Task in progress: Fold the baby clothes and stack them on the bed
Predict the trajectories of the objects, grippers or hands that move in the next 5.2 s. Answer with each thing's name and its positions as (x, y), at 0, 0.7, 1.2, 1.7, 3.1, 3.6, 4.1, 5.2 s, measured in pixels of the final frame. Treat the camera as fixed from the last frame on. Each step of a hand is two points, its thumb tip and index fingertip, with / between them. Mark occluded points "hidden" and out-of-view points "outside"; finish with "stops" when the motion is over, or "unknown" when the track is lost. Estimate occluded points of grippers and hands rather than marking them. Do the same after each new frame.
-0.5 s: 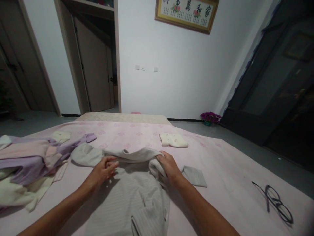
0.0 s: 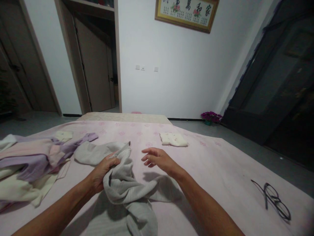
light grey ribbed long-sleeve baby shirt: (127, 187) (135, 174) (141, 148) (136, 173) (138, 184) stops
left hand: (124, 164)/(129, 156) (112, 167)/(123, 155) (95, 140)/(96, 132) (85, 123)/(85, 125) (125, 162)/(125, 153) stops
right hand: (146, 158)/(142, 153) (163, 135)/(163, 136) (188, 121)/(192, 122) (180, 131)/(180, 131) (201, 158)/(196, 156) unknown

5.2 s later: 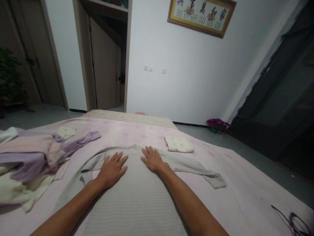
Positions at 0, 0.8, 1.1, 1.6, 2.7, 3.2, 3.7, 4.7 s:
left hand: (125, 167)/(127, 157) (61, 160)/(68, 158) (87, 163)/(82, 167) (77, 151)/(74, 155) (68, 159)/(63, 160) (67, 148)/(65, 147) (103, 158)/(106, 152) (108, 164)/(111, 154)

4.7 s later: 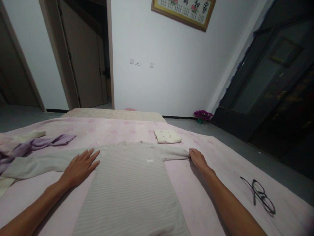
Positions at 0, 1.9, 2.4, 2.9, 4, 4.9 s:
light grey ribbed long-sleeve baby shirt: (130, 185) (129, 194) (131, 191) (131, 191) (132, 185) (129, 185)
right hand: (191, 150)/(188, 148) (179, 225)/(171, 192) (178, 196)/(172, 190) unknown

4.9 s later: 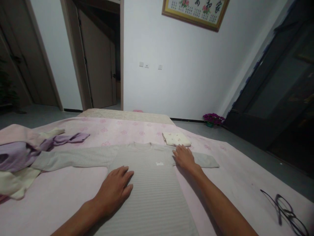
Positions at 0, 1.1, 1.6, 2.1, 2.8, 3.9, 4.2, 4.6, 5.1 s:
light grey ribbed long-sleeve baby shirt: (143, 187) (143, 187) (136, 185) (136, 185) (136, 191) (144, 192) (151, 189) (150, 183) (150, 183)
left hand: (131, 182)/(134, 173) (63, 160)/(64, 157) (56, 155)/(64, 154) (75, 149)/(75, 151) (113, 173)/(115, 168) (104, 219)/(108, 188) (128, 200)/(129, 196) (129, 149)/(130, 155) (132, 147)/(130, 147)

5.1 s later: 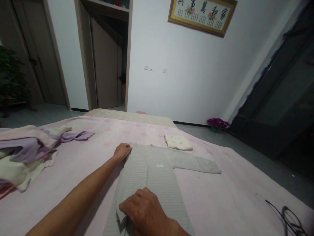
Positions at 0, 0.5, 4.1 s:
light grey ribbed long-sleeve baby shirt: (150, 184) (147, 185) (148, 193)
left hand: (134, 147)/(131, 147) (131, 147)/(128, 147) (139, 142)/(139, 141)
right hand: (127, 216)/(127, 213) (115, 225)/(121, 223) (157, 198)/(152, 183)

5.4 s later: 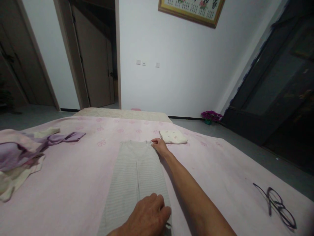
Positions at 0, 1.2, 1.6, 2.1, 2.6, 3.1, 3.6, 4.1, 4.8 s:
light grey ribbed long-sleeve baby shirt: (138, 180) (138, 195) (138, 195) (138, 193) (138, 192) (138, 187) stops
left hand: (162, 225)/(164, 217) (153, 229)/outside (140, 167)/(139, 162) (136, 165)/(137, 160) (138, 168)/(140, 160) (157, 203)/(157, 179) outside/(171, 217) (123, 230)/(136, 207) outside/(125, 214)
right hand: (153, 146)/(151, 142) (149, 166)/(149, 156) (147, 194)/(144, 176) (146, 234)/(137, 225) (138, 234)/(136, 218) (149, 153)/(150, 145) (141, 162)/(143, 150) (137, 195)/(138, 173) (145, 202)/(141, 188)

